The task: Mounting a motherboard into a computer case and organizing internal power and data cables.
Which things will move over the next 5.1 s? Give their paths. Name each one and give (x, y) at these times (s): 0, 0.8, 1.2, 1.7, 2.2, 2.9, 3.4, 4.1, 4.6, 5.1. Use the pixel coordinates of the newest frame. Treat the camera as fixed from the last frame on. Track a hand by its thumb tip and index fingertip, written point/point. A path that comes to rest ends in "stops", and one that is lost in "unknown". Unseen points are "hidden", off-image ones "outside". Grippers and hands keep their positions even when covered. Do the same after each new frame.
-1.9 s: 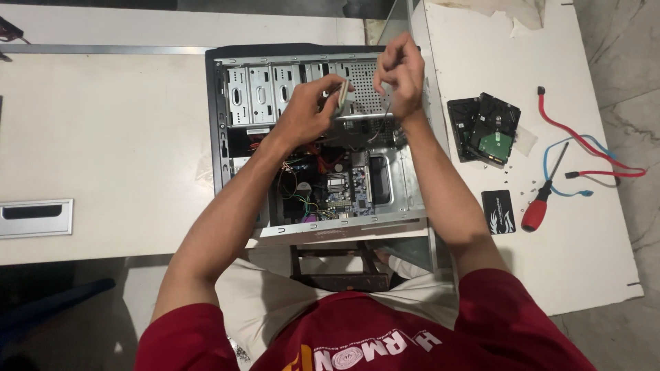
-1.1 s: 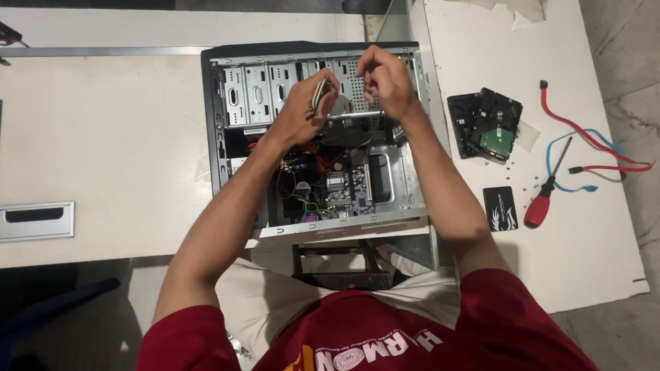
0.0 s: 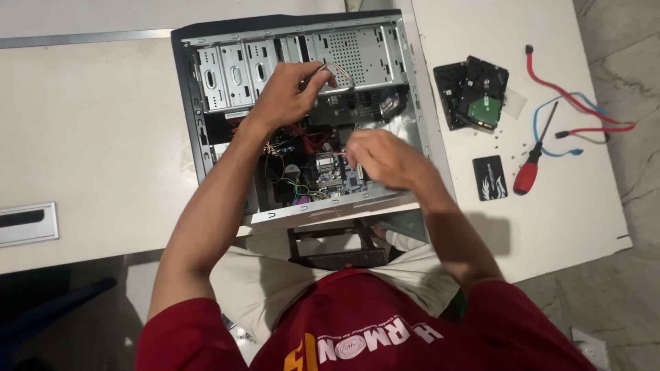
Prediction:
yellow, white and black wire bundle: (340, 72) (306, 134) (308, 135) (316, 145) (325, 165) stops
thin front-panel cable: (343, 153) (359, 121) (356, 120) (360, 121) (354, 125) (354, 131) stops
left hand: (330, 75)/(333, 86) (331, 108)/(341, 108) (335, 106)/(344, 107) (341, 125)/(343, 139) (313, 140)/(326, 150) stops
right hand: (354, 152)/(357, 167) (369, 133)/(368, 134) (365, 132)/(362, 133) (365, 127)/(361, 130) (365, 129)/(362, 130) (362, 131)/(357, 132) stops

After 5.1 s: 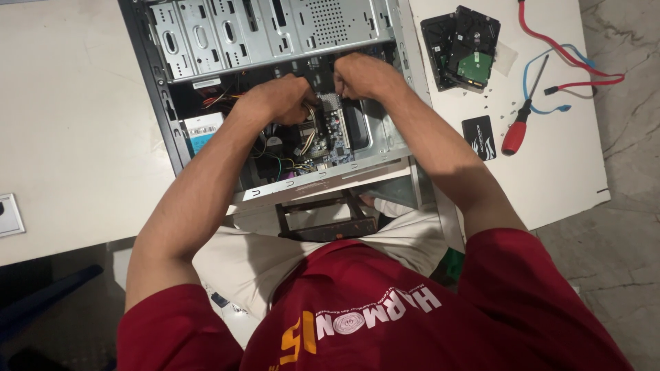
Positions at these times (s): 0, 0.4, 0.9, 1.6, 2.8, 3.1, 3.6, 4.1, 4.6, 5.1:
right hand: (349, 92)/(340, 94) (350, 95)/(341, 96) (349, 98)/(338, 94) (346, 94)/(339, 93) (347, 90)/(344, 90) (343, 94)/(339, 90) (342, 95)/(340, 96) (353, 102)/(345, 99) (359, 102)/(353, 100) (351, 106)/(351, 100)

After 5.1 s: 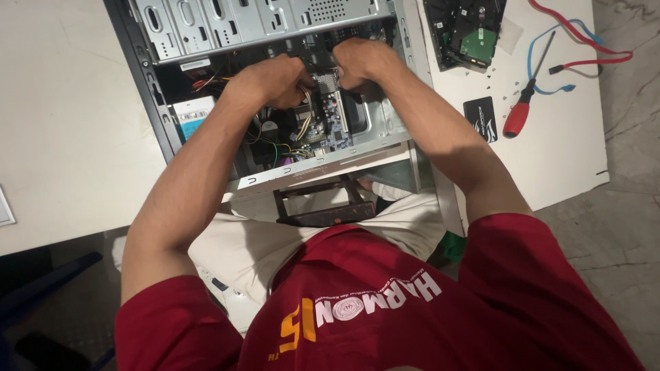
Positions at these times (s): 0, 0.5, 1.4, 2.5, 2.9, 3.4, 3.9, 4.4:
thin front-panel cable: (336, 73) (335, 75) (317, 79) (323, 77) (347, 75) (345, 79) (344, 75) (335, 86)
right hand: (349, 87)/(350, 81) (341, 91)/(345, 77) (323, 78)/(318, 84) (333, 72)/(330, 79) (347, 62)/(359, 68) (346, 81)/(344, 82) (355, 81)/(351, 77) (339, 82)/(343, 90)

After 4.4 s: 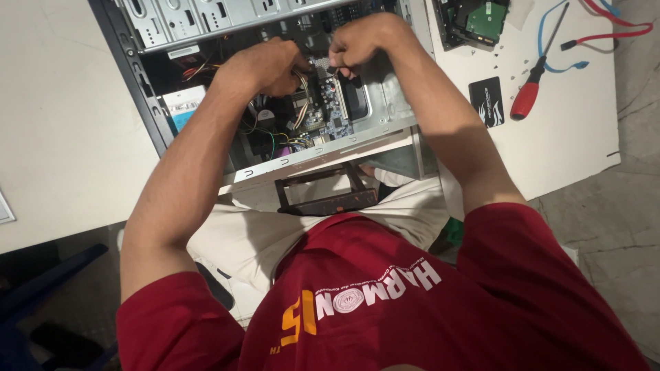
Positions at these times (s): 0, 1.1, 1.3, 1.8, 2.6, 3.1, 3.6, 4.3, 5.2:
yellow, white and black wire bundle: (304, 102) (305, 101) (305, 101) (304, 103) (305, 104) (295, 86) (295, 107) (298, 108) (294, 117)
thin front-panel cable: (333, 69) (339, 61) (341, 62) (341, 62) (339, 67) (334, 21) (350, 44) (349, 50) (354, 66)
left hand: (286, 79)/(309, 78) (289, 79)/(308, 81) (286, 79)/(308, 79) (286, 77)/(310, 78) (289, 80)/(310, 73) (277, 60)/(291, 58) (286, 91)/(282, 84) (295, 91)/(294, 86) (292, 86)/(301, 81)
right hand: (337, 65)/(341, 73) (343, 53)/(346, 64) (344, 55)/(342, 64) (342, 60)/(343, 65) (346, 74)/(339, 71) (357, 53)/(358, 65) (365, 85)/(368, 85) (365, 95)/(362, 89) (376, 119)/(376, 117)

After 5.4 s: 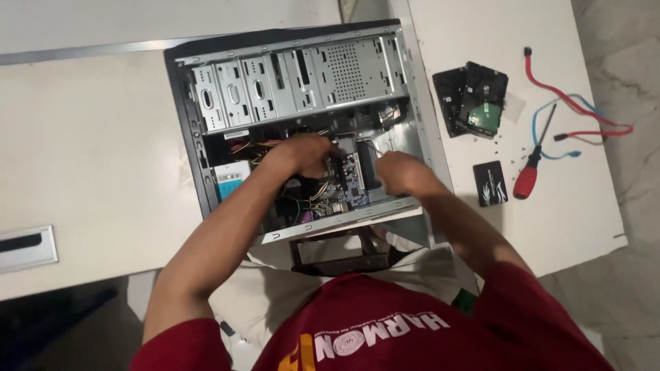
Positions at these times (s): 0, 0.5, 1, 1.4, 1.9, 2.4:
right hand: (393, 191)/(393, 190) (390, 193)/(389, 194) (384, 192)/(380, 191) (385, 193)/(382, 194) (376, 197)/(370, 194) (381, 200)/(376, 199)

